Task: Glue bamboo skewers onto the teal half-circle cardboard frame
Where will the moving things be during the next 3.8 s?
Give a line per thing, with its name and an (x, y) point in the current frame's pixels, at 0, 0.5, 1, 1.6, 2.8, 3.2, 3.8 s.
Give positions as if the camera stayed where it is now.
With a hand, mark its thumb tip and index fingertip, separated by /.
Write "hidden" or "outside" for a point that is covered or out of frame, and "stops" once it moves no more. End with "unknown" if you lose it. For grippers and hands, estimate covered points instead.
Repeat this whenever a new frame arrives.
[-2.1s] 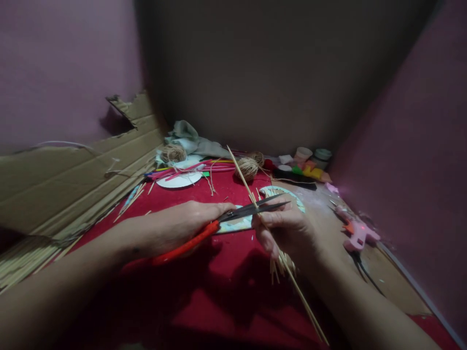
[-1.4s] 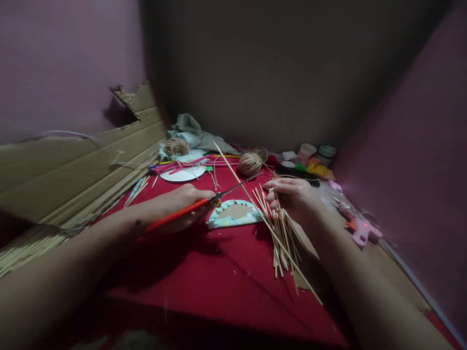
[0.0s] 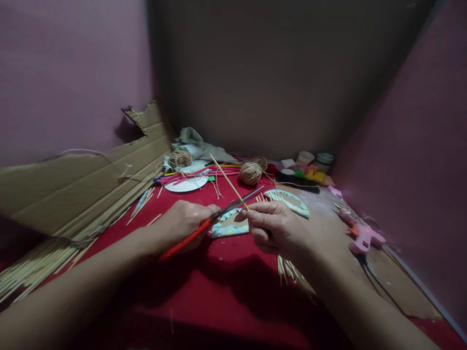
scissors with red and yellow handles: (210, 221) (210, 219) (209, 222) (193, 195) (188, 196) stops
single bamboo skewer: (255, 220) (256, 222) (256, 219) (278, 234) (266, 266) (302, 239) (298, 230)
left hand: (211, 222)/(210, 228) (212, 221)/(217, 222) (210, 226)/(208, 229) (193, 200)/(188, 194) (233, 210)/(226, 217) (207, 267)/(212, 270) (178, 302)/(192, 288)
right hand: (244, 211)/(236, 220) (242, 209)/(241, 220) (249, 211)/(244, 219) (255, 203)/(249, 208) (236, 214)/(233, 220) (283, 187)/(280, 189) (290, 185)/(289, 180)

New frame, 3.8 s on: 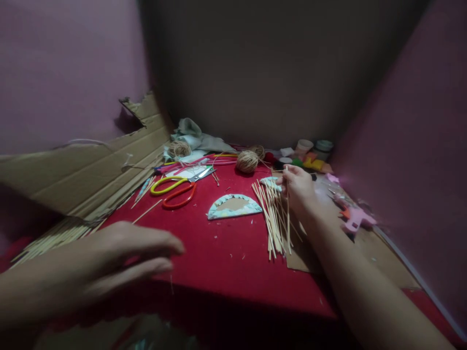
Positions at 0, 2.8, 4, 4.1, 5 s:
bundle of cut bamboo skewers: (274, 218) hidden (282, 177) (286, 175) (296, 174)
left hand: (172, 264)/(185, 255) (263, 226)/(267, 223) (240, 205)/(249, 193) (244, 179)/(251, 167) (264, 151)/(261, 145)

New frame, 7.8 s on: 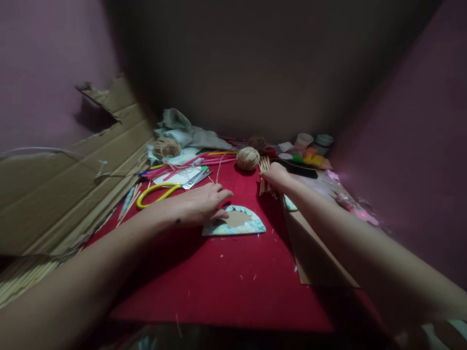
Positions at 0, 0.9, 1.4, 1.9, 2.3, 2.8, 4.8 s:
pink hot glue gun: (360, 212) (360, 212) (359, 213) (365, 205) (385, 222) (333, 204) (268, 216)
left hand: (228, 214)/(232, 201) (228, 237)/(232, 215) (225, 227)/(235, 204) (227, 229)/(234, 204) (228, 231)/(233, 201) (231, 233)/(235, 207) (227, 238)/(233, 211)

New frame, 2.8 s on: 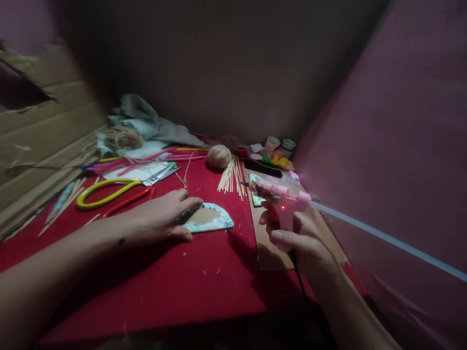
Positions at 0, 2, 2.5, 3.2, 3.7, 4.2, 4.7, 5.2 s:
pink hot glue gun: (285, 199) (223, 212) (221, 213) (218, 211) (216, 214) (215, 212) stops
left hand: (196, 233)/(202, 206) (191, 238)/(200, 211) (191, 238)/(202, 207) (190, 237)/(199, 210) (192, 237)/(204, 209) (191, 238)/(203, 209) (191, 238)/(192, 209) (191, 238)/(192, 210)
right hand: (271, 232)/(266, 217) (224, 231)/(220, 225) (224, 232)/(216, 212) (225, 229)/(214, 214) (223, 230)/(210, 211) (225, 226)/(210, 207) stops

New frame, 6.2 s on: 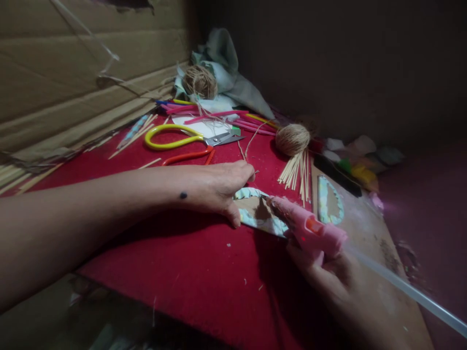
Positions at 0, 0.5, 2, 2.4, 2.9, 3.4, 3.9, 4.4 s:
pink hot glue gun: (308, 227) (311, 235) (312, 231) (311, 229) (318, 237) (303, 230) (306, 236) (303, 231)
right hand: (291, 240)/(275, 201) (294, 248)/(281, 209) (291, 243)/(278, 205) (291, 240)/(280, 203) (290, 247)/(282, 207) (278, 247)/(270, 203) (284, 247)/(270, 206) (276, 249)/(268, 206)

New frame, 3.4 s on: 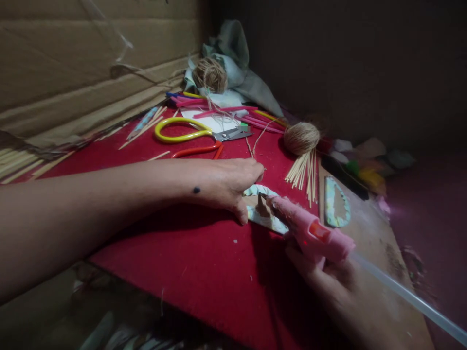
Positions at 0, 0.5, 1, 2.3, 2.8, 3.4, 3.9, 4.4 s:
pink hot glue gun: (312, 230) (316, 236) (312, 232) hidden (310, 226) (328, 236) (310, 230) (307, 233)
left hand: (247, 222)/(253, 190) (247, 222)/(252, 192) (248, 221)/(252, 192) (247, 222)/(253, 189) (246, 222)/(253, 190) (244, 221)/(251, 188) (220, 209)/(243, 198) (223, 202)/(245, 197)

